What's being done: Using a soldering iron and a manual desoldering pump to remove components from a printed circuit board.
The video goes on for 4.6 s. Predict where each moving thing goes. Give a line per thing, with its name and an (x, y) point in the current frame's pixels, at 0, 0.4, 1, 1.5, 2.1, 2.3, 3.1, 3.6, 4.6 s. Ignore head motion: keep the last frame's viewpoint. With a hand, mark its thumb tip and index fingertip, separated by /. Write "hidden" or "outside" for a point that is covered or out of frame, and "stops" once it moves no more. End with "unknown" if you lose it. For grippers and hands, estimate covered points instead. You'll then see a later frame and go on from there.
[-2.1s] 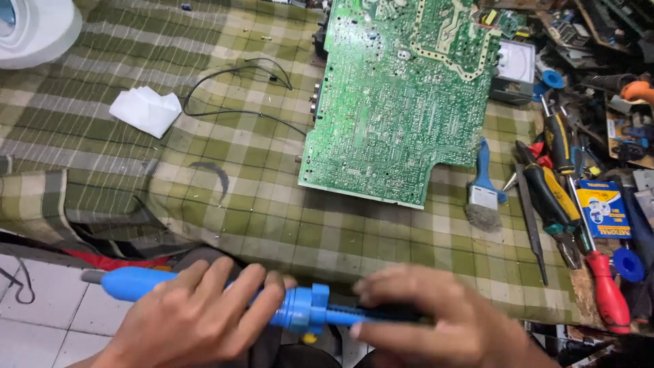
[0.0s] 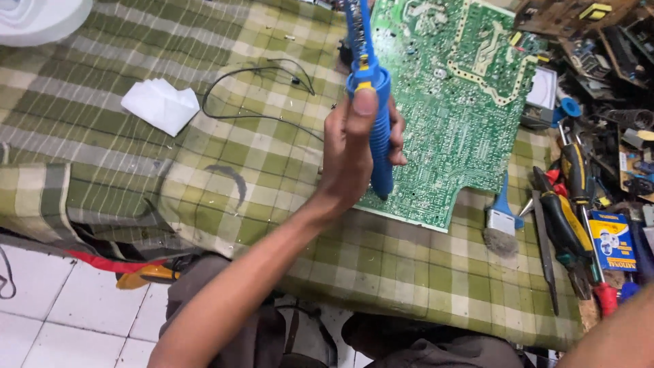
blue desoldering pump with yellow plunger cap: (372, 97) (358, 102) (349, 104) (345, 104) (341, 107) (344, 109) (345, 111) (341, 111) (351, 117)
orange-handled soldering iron: hidden (569, 219) (479, 221) (471, 217) (467, 218) (462, 216) (465, 226) (467, 230) (462, 233)
left hand: (364, 96)/(393, 119) (337, 109)/(384, 125) (328, 114)/(373, 126) (323, 113)/(369, 123) (319, 114)/(367, 126) (323, 114)/(368, 125) (327, 118)/(369, 126) (319, 115)/(364, 127) (331, 119)/(370, 129)

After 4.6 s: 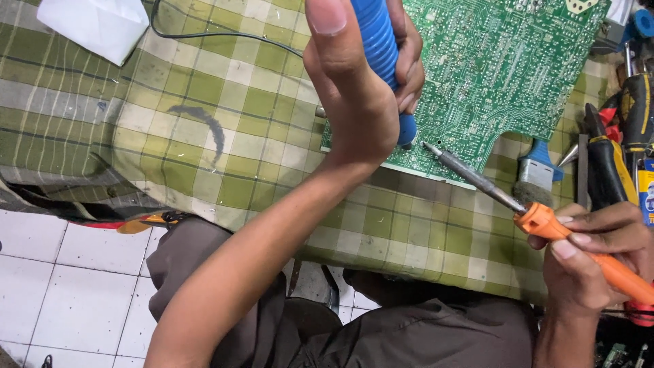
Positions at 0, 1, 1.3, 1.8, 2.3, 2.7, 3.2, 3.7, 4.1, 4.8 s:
blue desoldering pump with yellow plunger cap: (370, 12) (381, 9) (383, 13) (378, 21) (381, 28) (388, 16) outside (421, 299) (417, 310) (413, 302)
orange-handled soldering iron: (539, 220) (544, 207) (544, 208) (544, 209) (543, 211) (555, 218) outside outside outside (642, 259)
left hand: (333, 13)/(402, 40) (342, 17)/(417, 43) (342, 22)/(420, 42) (328, 38)/(421, 46) (338, 34)/(423, 54) (351, 23)/(429, 46) (554, 38)/(502, 17) (399, 278)/(400, 275) (376, 281)/(384, 288) (376, 276)/(379, 278)
right hand: (562, 240)/(585, 249) (572, 231)/(594, 231) (570, 229)/(594, 230) (570, 232)/(595, 234) (569, 234)/(593, 237) (585, 236)/(605, 240) outside outside outside (598, 343)/(615, 338)

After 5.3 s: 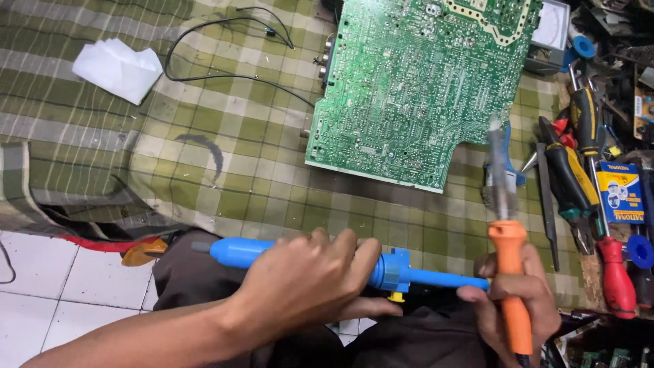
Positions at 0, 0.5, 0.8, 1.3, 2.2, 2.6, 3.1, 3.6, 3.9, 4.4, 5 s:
blue desoldering pump with yellow plunger cap: (382, 270) (381, 278) (367, 248) (355, 232) (371, 222) (404, 189) (384, 211) (395, 225) (382, 226) (384, 249) (395, 249)
orange-handled soldering iron: (507, 234) (526, 225) outside outside outside outside outside outside hidden hidden hidden
left hand: (397, 308)/(346, 265) (385, 287)/(356, 262) (364, 267)/(352, 233) (353, 234)/(345, 219) (349, 208)/(361, 203) (371, 191)/(376, 175) (356, 194)/(354, 202) (358, 205)/(366, 206) (353, 226)/(352, 207) (360, 226)/(356, 238) (377, 230)/(370, 237)
right hand: (463, 290)/(493, 292) (502, 294)/(520, 288) outside outside (595, 162)/(623, 105) (420, 206)/(429, 170) (418, 215)/(405, 192) (425, 244)/(414, 210) (441, 281)/(437, 239) (411, 290)/(401, 267) (398, 274)/(410, 263)

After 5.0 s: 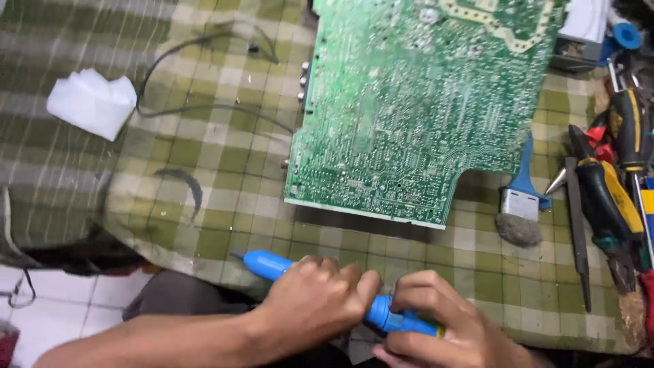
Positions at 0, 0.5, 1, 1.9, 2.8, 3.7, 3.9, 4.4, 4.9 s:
blue desoldering pump with yellow plunger cap: (378, 311) (387, 262) (380, 250) (381, 256) (393, 315) (339, 352) (339, 346) (338, 342) (347, 335)
left hand: (361, 280)/(352, 290) (409, 300)/(349, 264) (400, 272)/(338, 272) (398, 283)/(339, 278) (402, 304)/(412, 246) (343, 272)/(348, 259) (334, 269)/(343, 266) (331, 253)/(339, 257) (332, 248)/(336, 249)
right hand: (376, 350)/(391, 337) (473, 273)/(471, 251) (506, 239)/(497, 239) (544, 241)/(539, 229) (425, 272)/(428, 248) (368, 302)/(367, 268) (367, 298)/(371, 275) (356, 302)/(359, 294) (362, 300)/(361, 279)

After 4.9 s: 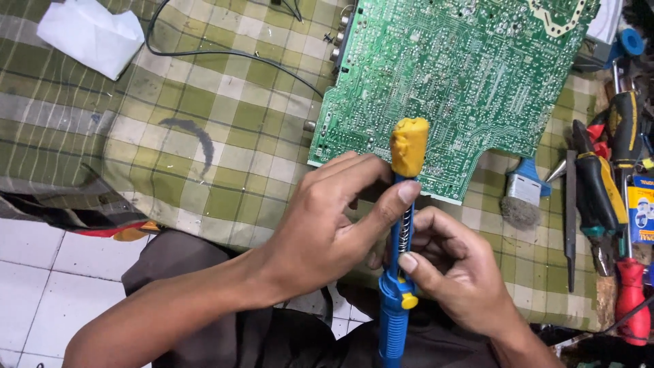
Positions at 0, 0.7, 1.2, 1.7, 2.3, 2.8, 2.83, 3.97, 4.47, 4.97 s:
blue desoldering pump with yellow plunger cap: (395, 289) (408, 240) (424, 217) (419, 206) (401, 215) (385, 213) (383, 213) (360, 229) (360, 227) (358, 215)
left hand: (410, 193)/(396, 202) (365, 133)/(380, 131) (438, 220)/(443, 182) (426, 173)/(428, 182) (415, 183)/(418, 200) (412, 200)/(401, 181) (409, 198)/(400, 181) (389, 225)/(385, 210) (392, 217)/(383, 210) (390, 202)/(391, 183)
right hand: (401, 260)/(397, 241) (427, 246)/(396, 215) (423, 238)/(440, 198) outside outside (644, 240)/outside (644, 241)/outside (610, 240)/(614, 241) (621, 228)/(650, 255) outside

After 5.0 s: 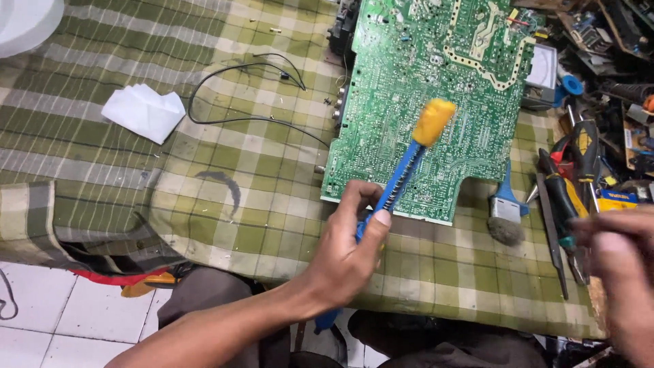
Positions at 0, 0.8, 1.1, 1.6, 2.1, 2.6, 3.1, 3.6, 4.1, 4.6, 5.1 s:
blue desoldering pump with yellow plunger cap: (365, 231) (418, 249) (399, 235) (387, 226) (387, 223) (387, 222) (388, 223) (387, 223) (390, 223) (392, 230) (395, 232)
green-handled screwdriver with black shaft: (588, 245) (508, 206) (506, 211) (484, 242) (470, 252) (467, 256) (467, 264) (465, 262) (460, 269) (486, 256) (499, 260)
left hand: (388, 217)/(387, 206) (441, 243)/(434, 234) (416, 223)/(405, 212) (403, 215)/(395, 206) (408, 214)/(397, 203) (406, 215)/(395, 204) (408, 218)/(396, 204) (406, 216)/(394, 203) (409, 220)/(399, 207) (412, 228)/(401, 215) (414, 231)/(404, 216)
right hand: (606, 235)/(588, 225) (468, 217)/(467, 214) (508, 220)/(509, 194) (497, 257)/(503, 242) (490, 257)/(484, 246) (485, 261)/(479, 249) (492, 273)/(483, 257) (486, 276)/(480, 255) (502, 311)/(474, 264) (496, 255)/(481, 250) (519, 265)/(503, 256)

